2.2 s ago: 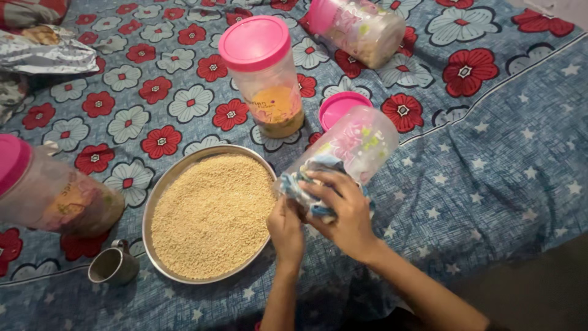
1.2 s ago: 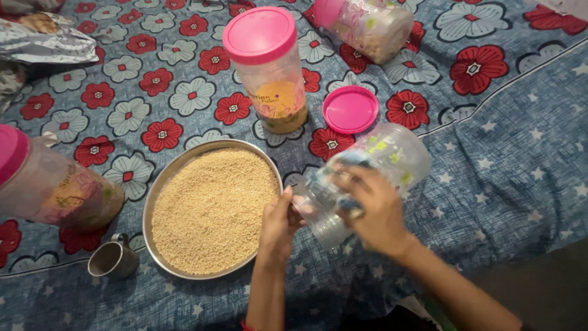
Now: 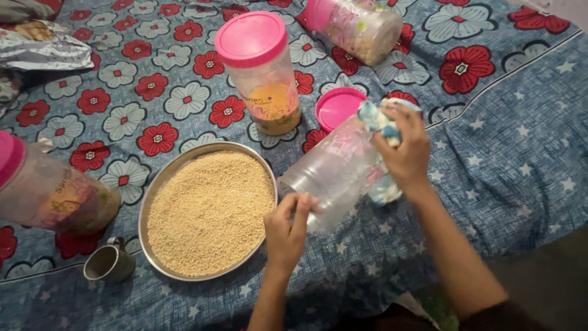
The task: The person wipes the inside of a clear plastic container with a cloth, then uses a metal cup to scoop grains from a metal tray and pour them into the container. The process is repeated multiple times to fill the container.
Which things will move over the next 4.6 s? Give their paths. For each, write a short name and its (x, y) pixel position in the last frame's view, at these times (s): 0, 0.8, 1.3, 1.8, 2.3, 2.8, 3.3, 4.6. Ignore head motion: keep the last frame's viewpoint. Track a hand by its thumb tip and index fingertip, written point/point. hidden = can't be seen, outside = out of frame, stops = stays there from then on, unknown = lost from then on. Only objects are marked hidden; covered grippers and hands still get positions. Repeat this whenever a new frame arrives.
empty clear plastic container with floral print: (338, 172) (364, 160) (402, 124) (378, 131) (360, 133) (364, 137) (346, 145) (353, 144)
blue and white cloth: (384, 138) (442, 131) (401, 179) (403, 188) (372, 168) (358, 197) (360, 175) (358, 163)
left hand: (306, 198)/(314, 203) (347, 164)/(331, 149) (414, 117)/(419, 99) (437, 141)/(452, 115) (360, 101)/(379, 90) (361, 108)/(381, 94) (336, 115)/(365, 99) (356, 117)/(378, 105)
right hand: (377, 133)/(383, 110) (448, 134)/(468, 120) (383, 162)/(382, 133) (383, 149)/(374, 133) (364, 177)/(363, 158) (357, 169)/(339, 154) (381, 175)/(350, 178) (355, 150)/(341, 148)

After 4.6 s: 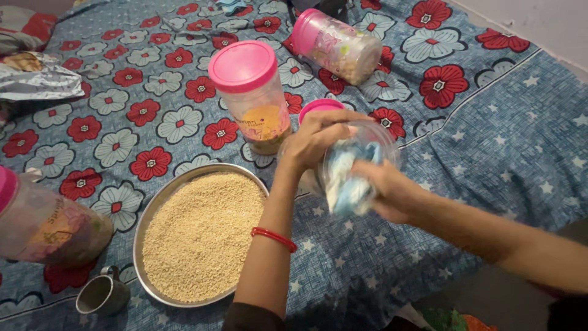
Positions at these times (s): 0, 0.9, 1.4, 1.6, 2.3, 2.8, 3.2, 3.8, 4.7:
empty clear plastic container with floral print: (347, 158) (352, 156) (346, 172) (345, 171) (352, 171) (335, 166) (331, 167) (349, 163) (345, 164)
blue and white cloth: (352, 177) (358, 171) (345, 173) (340, 174) (322, 176) (320, 182) (338, 167) (336, 172) (343, 189)
left hand: (349, 133)/(367, 122) (366, 129)/(381, 118) (340, 155)/(363, 132) (340, 156)/(359, 132) (337, 152)/(358, 130) (313, 147)/(336, 124) (306, 143)/(326, 121) (334, 142)/(354, 122) (345, 147)/(364, 124)
right hand: (349, 165)/(335, 163) (350, 180)/(344, 168) (314, 192)/(308, 182) (310, 192)/(303, 182) (304, 177)/(297, 169) (317, 188)/(303, 182) (361, 167)/(332, 144) (324, 178)/(320, 174) (339, 182)/(334, 179)

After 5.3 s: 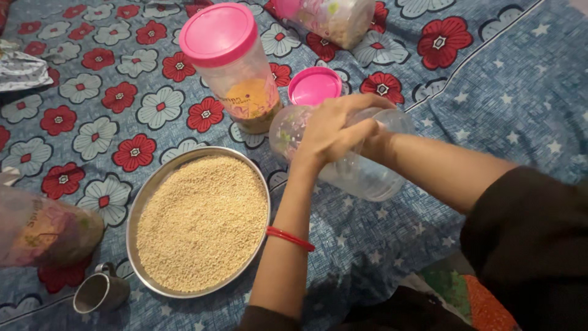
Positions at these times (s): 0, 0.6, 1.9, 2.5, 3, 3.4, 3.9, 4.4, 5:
empty clear plastic container with floral print: (340, 149) (346, 146) (321, 160) (329, 154) (335, 155) (330, 151) (339, 160) (322, 144) (322, 148)
blue and white cloth: (308, 138) (298, 135) (294, 175) (295, 163) (324, 146) (322, 140) (319, 132) (314, 119) (405, 71)
left hand: (373, 131)/(390, 105) (380, 129)/(393, 103) (295, 140)/(323, 106) (304, 136)/(330, 104) (313, 139)/(336, 107) (305, 135)/(328, 104) (319, 141)/(341, 109) (293, 123)/(316, 94) (292, 131)/(316, 102)
right hand: (325, 146)/(321, 140) (328, 177)/(323, 167) (315, 194)/(299, 185) (285, 151)/(281, 142) (278, 159)/(274, 152) (292, 127)/(285, 117) (294, 115)/(286, 108) (314, 141)/(302, 123) (401, 94)/(400, 70)

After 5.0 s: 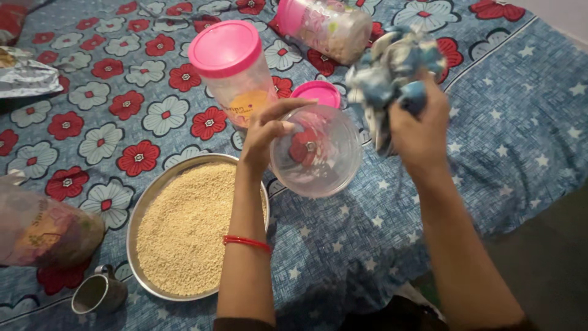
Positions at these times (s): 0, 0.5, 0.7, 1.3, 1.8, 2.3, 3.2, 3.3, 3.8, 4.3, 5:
empty clear plastic container with floral print: (314, 150) (296, 158) (285, 160) (287, 121) (282, 100) (290, 100) (270, 128) (272, 129) (278, 133) (271, 135) (274, 121)
blue and white cloth: (390, 78) (299, 104) (306, 110) (329, 128) (319, 71) (325, 136) (311, 108) (299, 91) (345, 150) (335, 128) (367, 81)
left hand: (285, 133)/(309, 107) (256, 146)/(285, 112) (245, 148)/(268, 116) (248, 115)/(257, 105) (251, 83)/(261, 101) (299, 75)/(280, 101) (279, 101)/(295, 109) (274, 103)/(287, 107) (257, 91)/(272, 104) (241, 115)/(242, 114) (186, 136)/(203, 139)
right hand: (388, 100)/(386, 77) (309, 104)/(300, 108) (319, 120)/(307, 117) (322, 110)/(326, 103) (303, 102)/(313, 75) (314, 148)/(326, 131) (300, 145)/(297, 108) (297, 129)/(292, 94) (316, 165)/(335, 140) (310, 117)/(318, 105) (354, 109)/(350, 87)

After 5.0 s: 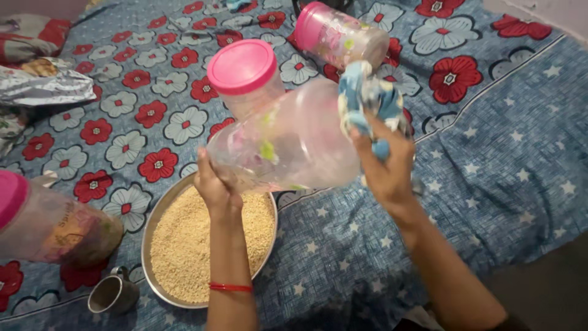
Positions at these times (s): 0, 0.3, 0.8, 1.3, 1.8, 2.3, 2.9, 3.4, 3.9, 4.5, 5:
empty clear plastic container with floral print: (283, 138) (279, 136) (261, 134) (266, 142) (261, 142) (312, 90) (307, 115) (278, 158) (298, 168) (301, 170) (295, 165)
blue and white cloth: (370, 106) (335, 125) (310, 139) (329, 126) (300, 130) (342, 154) (354, 119) (340, 130) (365, 181) (372, 160) (355, 180)
left hand: (198, 150)/(214, 153) (213, 152)/(229, 141) (213, 157)/(228, 142) (209, 155)/(226, 137) (209, 155)/(227, 137) (255, 163)/(275, 150) (249, 174)/(270, 179) (291, 137)/(274, 152) (327, 148)/(301, 171) (309, 159)/(288, 170) (261, 144)/(266, 153)
right hand: (356, 133)/(354, 111) (322, 174)/(316, 141) (307, 210)/(288, 175) (315, 159)/(303, 118) (271, 147)/(265, 102) (361, 125)/(360, 113) (314, 133)/(341, 90) (349, 40)/(363, 23) (378, 207)/(371, 175) (372, 162)/(377, 144) (350, 185)/(354, 172)

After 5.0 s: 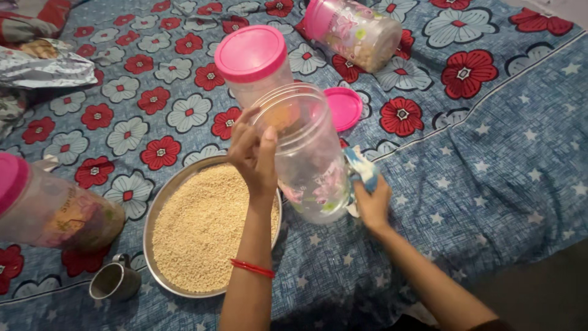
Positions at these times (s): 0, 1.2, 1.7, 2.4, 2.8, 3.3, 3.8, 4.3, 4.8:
empty clear plastic container with floral print: (303, 154) (356, 156) (353, 168) (357, 172) (346, 168) (364, 183) (369, 182) (348, 165) (329, 148)
blue and white cloth: (361, 173) (378, 108) (380, 184) (330, 187) (346, 134) (354, 141) (362, 146) (331, 186) (314, 184)
left hand: (269, 132)/(274, 142) (333, 170)/(336, 102) (341, 181)/(356, 126) (326, 164)/(345, 123) (315, 161)/(335, 118) (337, 182)/(352, 135) (352, 184)/(366, 137) (315, 161)/(332, 121) (296, 130)/(313, 105)
right hand: (356, 178)/(360, 165) (384, 99)/(382, 87) (386, 201)/(373, 194) (320, 185)/(312, 171) (344, 178)/(340, 163) (310, 174)/(303, 163) (333, 172)/(327, 161) (332, 190)/(322, 180) (330, 201)/(304, 175)

